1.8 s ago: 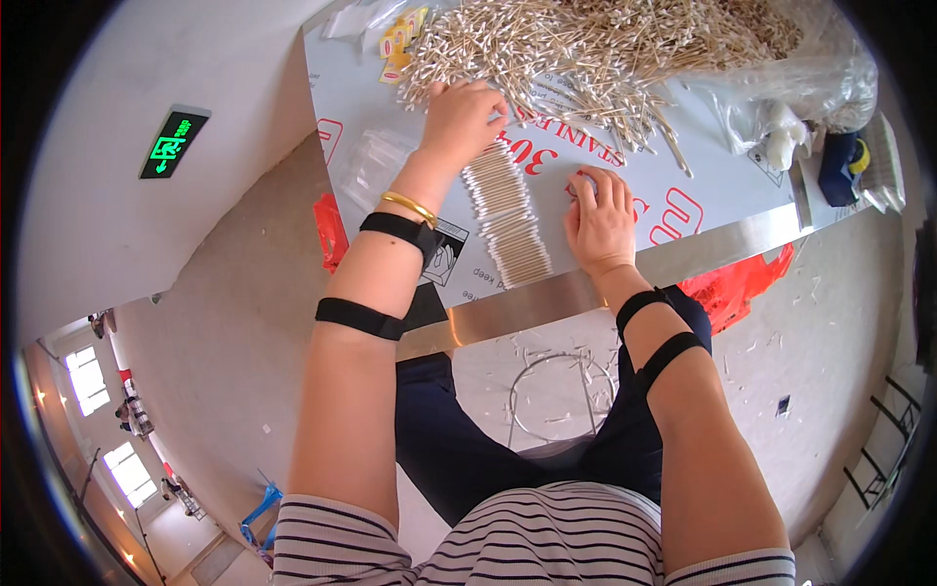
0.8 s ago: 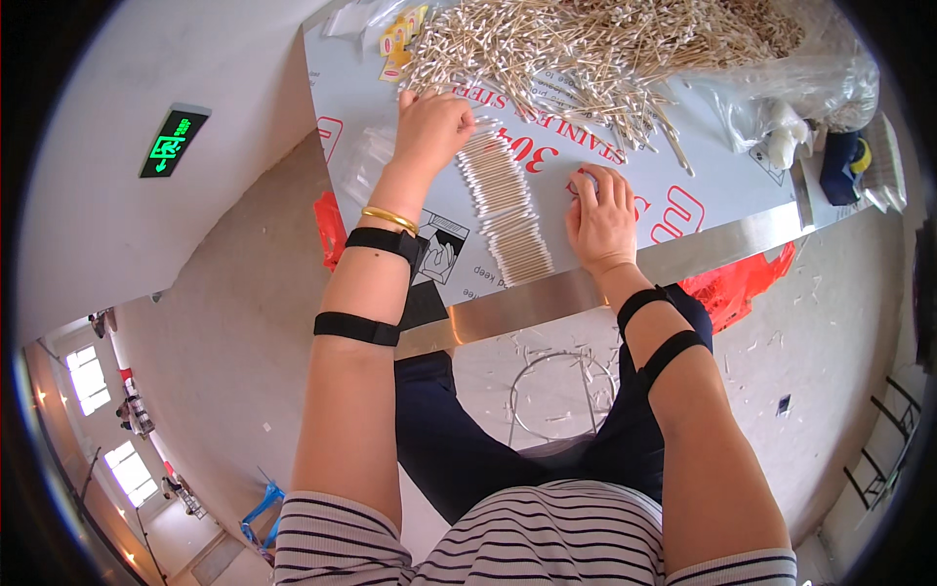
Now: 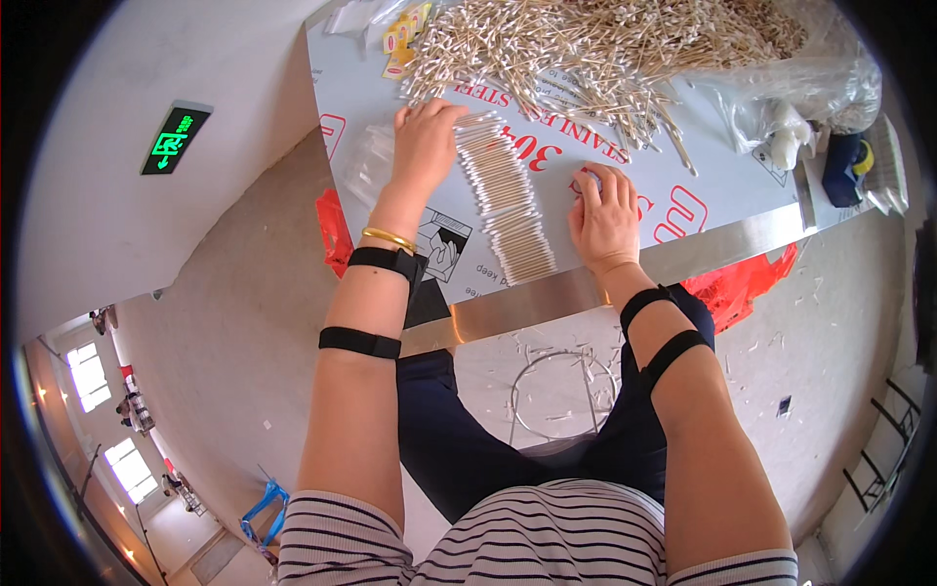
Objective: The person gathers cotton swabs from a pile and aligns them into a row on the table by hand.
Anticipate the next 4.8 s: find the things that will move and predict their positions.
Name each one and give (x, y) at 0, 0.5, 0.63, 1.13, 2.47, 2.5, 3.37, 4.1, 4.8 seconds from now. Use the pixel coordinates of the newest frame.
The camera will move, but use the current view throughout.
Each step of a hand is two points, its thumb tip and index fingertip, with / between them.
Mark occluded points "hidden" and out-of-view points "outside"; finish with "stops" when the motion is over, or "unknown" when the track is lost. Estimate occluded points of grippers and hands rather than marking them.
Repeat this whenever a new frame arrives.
left hand: (444, 125)/(464, 111) (455, 145)/(426, 119) (463, 145)/(431, 118) (479, 140)/(434, 113) (536, 151)/(509, 107) (536, 151)/(509, 108) (485, 161)/(441, 124) (502, 167)/(484, 128) (521, 149)/(484, 107)

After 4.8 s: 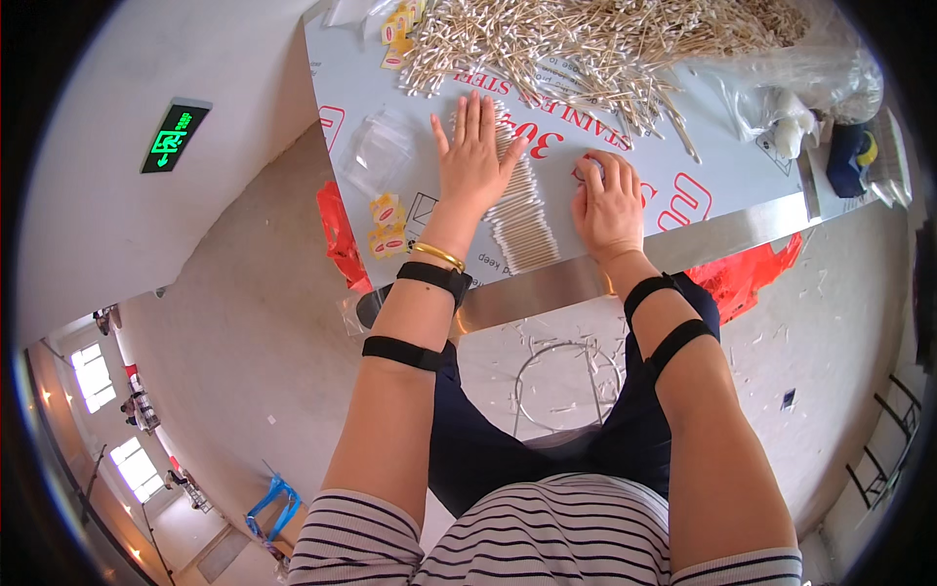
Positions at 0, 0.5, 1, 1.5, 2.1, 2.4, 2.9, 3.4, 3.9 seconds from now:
right hand: (584, 188)/(582, 164) (584, 188)/(582, 163) (563, 150)/(554, 124) (504, 106)/(493, 78) (511, 107)/(499, 73) (548, 155)/(534, 116) (518, 151)/(512, 106) (532, 162)/(517, 114) unknown

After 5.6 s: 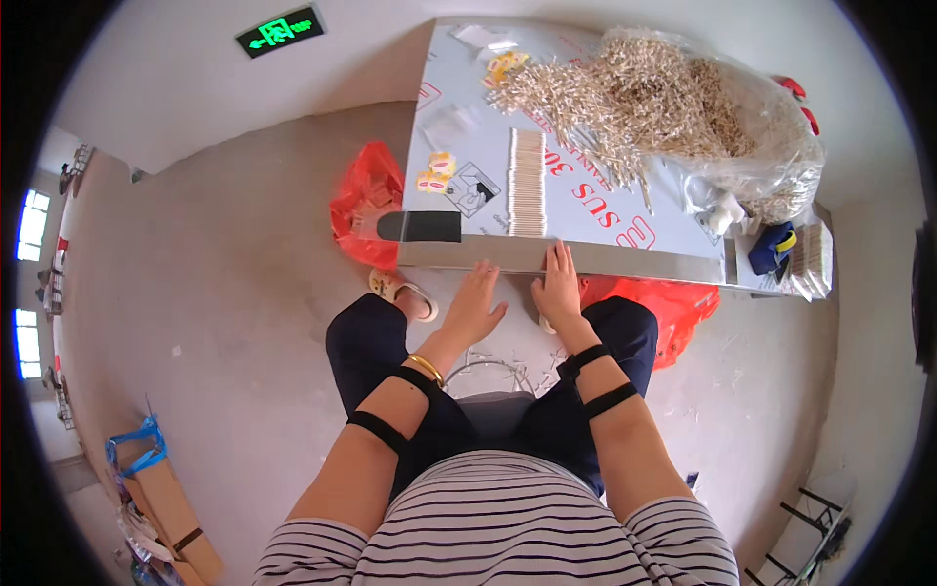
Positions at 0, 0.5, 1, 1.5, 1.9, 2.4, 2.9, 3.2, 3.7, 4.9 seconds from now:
left hand: (504, 302)/(495, 262) (518, 328)/(512, 303) (468, 301)/(474, 290) (421, 277)/(425, 254) (426, 263)/(407, 235) (499, 273)/(497, 248) (500, 262)/(501, 234) (497, 258)/(501, 231) (498, 260)/(504, 233) (507, 256)/(505, 230)
right hand: (541, 275)/(553, 243) (514, 297)/(521, 270) (527, 315)/(531, 287) (515, 302)/(522, 274) (527, 298)/(542, 270) (536, 279)/(537, 243) (530, 272)/(523, 235) stops

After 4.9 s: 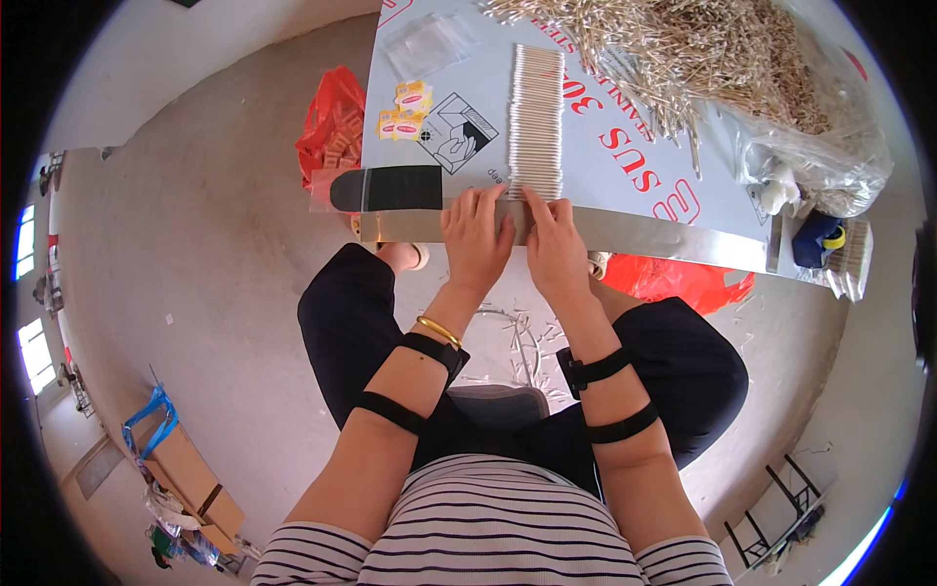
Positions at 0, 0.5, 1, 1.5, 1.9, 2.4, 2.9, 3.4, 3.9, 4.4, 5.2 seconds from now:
left hand: (505, 218)/(503, 185) (508, 214)/(519, 182) (507, 214)/(519, 185) (519, 207)/(519, 167) (517, 207)/(519, 170) (525, 202)/(516, 165) (528, 194)/(515, 160) (525, 195)/(515, 163) (522, 194)/(515, 165) (513, 191)/(515, 163) (528, 206)/(496, 160)
right hand: (535, 233)/(529, 189) (535, 231)/(531, 190) (538, 217)/(529, 177) (534, 219)/(530, 180) (538, 209)/(532, 170) (540, 203)/(533, 168) (538, 201)/(533, 169) (553, 183)/(545, 157) (563, 183)/(553, 157) (538, 201)/(563, 159) (527, 203)/(551, 160)

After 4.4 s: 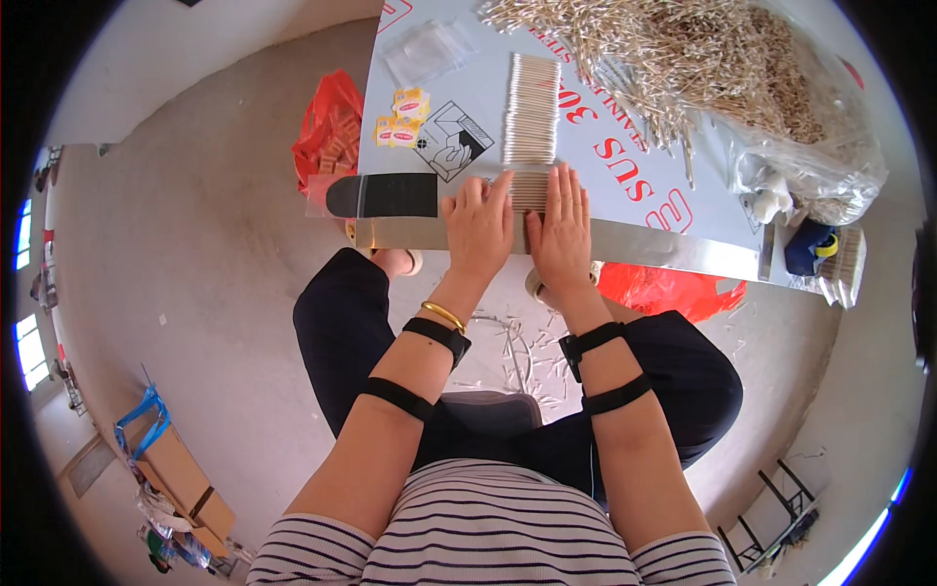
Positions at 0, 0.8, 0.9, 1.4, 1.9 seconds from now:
left hand: (507, 200)/(509, 173) (522, 216)/(490, 170) (526, 219)/(492, 170) (531, 225)/(495, 171) (439, 192)/(416, 151)

